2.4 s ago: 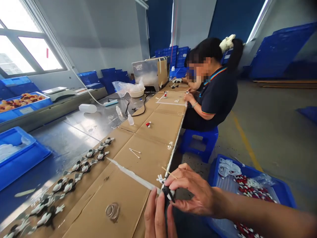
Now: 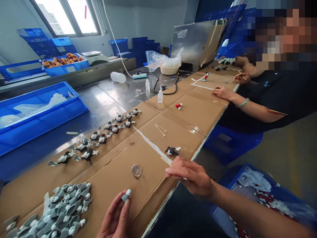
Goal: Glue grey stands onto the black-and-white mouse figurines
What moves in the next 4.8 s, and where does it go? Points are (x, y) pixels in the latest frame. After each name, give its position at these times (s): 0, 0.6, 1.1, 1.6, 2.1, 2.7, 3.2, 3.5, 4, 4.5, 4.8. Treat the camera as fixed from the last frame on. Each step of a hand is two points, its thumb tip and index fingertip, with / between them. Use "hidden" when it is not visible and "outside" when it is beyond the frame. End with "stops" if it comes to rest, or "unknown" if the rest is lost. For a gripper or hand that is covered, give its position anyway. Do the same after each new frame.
grey stand with white feet: (126, 195) (124, 199) (123, 198) (129, 193) (129, 193) (131, 187) (130, 188) stops
wooden cotton swab: (171, 166) (154, 172) (148, 171) (144, 167) (143, 168) (142, 167) (139, 176) (139, 177) (140, 178) (140, 176) (141, 167)
left hand: (129, 201)/(121, 194) (126, 202)/(117, 197) (126, 202)/(117, 198) (132, 197)/(123, 193) (132, 196)/(123, 192) (133, 190)/(127, 187) (130, 192)/(125, 188) stops
right hand: (176, 176)/(167, 171) (160, 177)/(151, 175) (151, 173)/(146, 173) (144, 169)/(142, 169) (142, 169)/(140, 170) (142, 166)/(142, 169) (140, 175)/(141, 178) (140, 176)/(140, 178) (140, 177)/(139, 179) (141, 175)/(140, 177) (140, 167)/(140, 169)

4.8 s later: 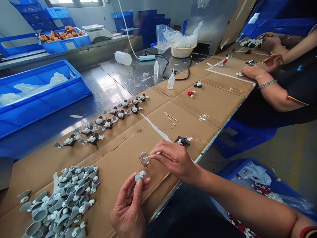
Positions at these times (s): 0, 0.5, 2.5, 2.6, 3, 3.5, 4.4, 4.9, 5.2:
black-and-white mouse figurine: (183, 141) (183, 141) (194, 154) (198, 168) (196, 191) (193, 194) (194, 196) stops
grey stand with white feet: (140, 177) (139, 176) hidden (172, 185) (168, 191) (169, 194) (174, 199) stops
wooden cotton swab: (153, 155) (153, 157) (194, 139) (198, 151) (194, 170) (191, 173) (193, 176) stops
right hand: (151, 155)/(151, 157) (153, 156)/(152, 159) (193, 158)/(193, 149) (198, 175)/(200, 164) (194, 196)/(196, 185) (193, 199)/(191, 186) (196, 202)/(194, 190) stops

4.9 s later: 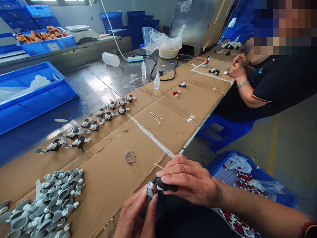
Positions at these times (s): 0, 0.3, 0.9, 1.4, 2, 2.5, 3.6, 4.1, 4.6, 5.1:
black-and-white mouse figurine: (164, 186) (163, 186) (163, 183) (165, 182) (165, 188) (165, 181) (163, 176) (162, 184) (147, 196) (89, 144)
grey stand with white feet: (150, 190) (149, 191) (147, 189) (147, 190) (149, 196) (147, 190) (144, 186) (144, 198) (132, 225) (82, 153)
wooden cotton swab: (164, 169) (163, 169) (163, 164) (162, 160) (162, 166) (162, 160) (160, 153) (159, 160) (164, 155) (164, 135)
left hand: (155, 196)/(148, 189) (154, 196)/(148, 190) (154, 198)/(140, 186) (151, 195)/(139, 186) (152, 196)/(140, 191) (154, 193)/(134, 182) (161, 190)/(139, 170) (160, 189)/(146, 171) (134, 189)/(131, 187) (86, 138)/(84, 142)
right hand: (166, 191)/(162, 181) (166, 190)/(162, 179) (165, 189)/(161, 177) (165, 190)/(160, 174) (168, 194)/(162, 181) (163, 187)/(159, 173) (162, 183)/(160, 168) (162, 194)/(162, 180) (171, 201)/(166, 176) (163, 147)/(159, 143)

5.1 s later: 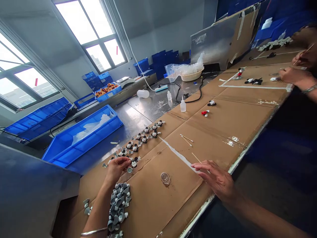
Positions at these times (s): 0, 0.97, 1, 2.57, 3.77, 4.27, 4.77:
black-and-white mouse figurine: (134, 163) (140, 155) (139, 156) (139, 153) stops
grey stand with white feet: (130, 170) hidden hidden (132, 159) stops
wooden cotton swab: (197, 159) (197, 158) (197, 158) (196, 158) (199, 158) (208, 146) (201, 152)
left hand: (132, 157)/(131, 161) (136, 152)/(133, 153) (136, 153)/(133, 152) (125, 185)/(129, 182) unknown
right hand: (198, 171)/(194, 167) (199, 170)/(193, 166) (199, 171)/(193, 166) (198, 170)/(193, 167) (201, 170)/(195, 165) (208, 157)/(202, 155) (202, 162)/(197, 159)

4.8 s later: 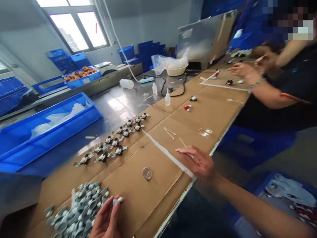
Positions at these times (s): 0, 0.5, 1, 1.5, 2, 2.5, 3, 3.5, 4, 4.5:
grey stand with white feet: hidden (136, 193) (141, 192) (139, 191) (142, 190) stops
wooden cotton swab: (184, 144) (167, 169) (152, 168) (151, 169) (151, 167) (150, 180) (149, 181) (148, 182) (149, 185) (150, 182)
right hand: (184, 154)/(179, 151) (172, 176)/(164, 170) (152, 168)/(151, 170) (149, 168)/(150, 171) (149, 163)/(152, 169) (150, 174)/(151, 181) (148, 178)/(150, 184) (148, 178)/(150, 184) (146, 186)/(147, 190) (149, 181)/(149, 185)

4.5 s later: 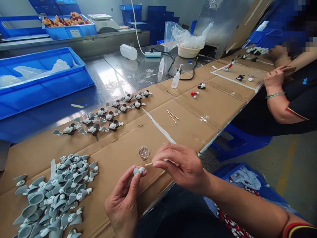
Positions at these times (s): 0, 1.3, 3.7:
right hand: (154, 162)/(153, 166) (149, 162)/(149, 167) (200, 80)/(201, 79)

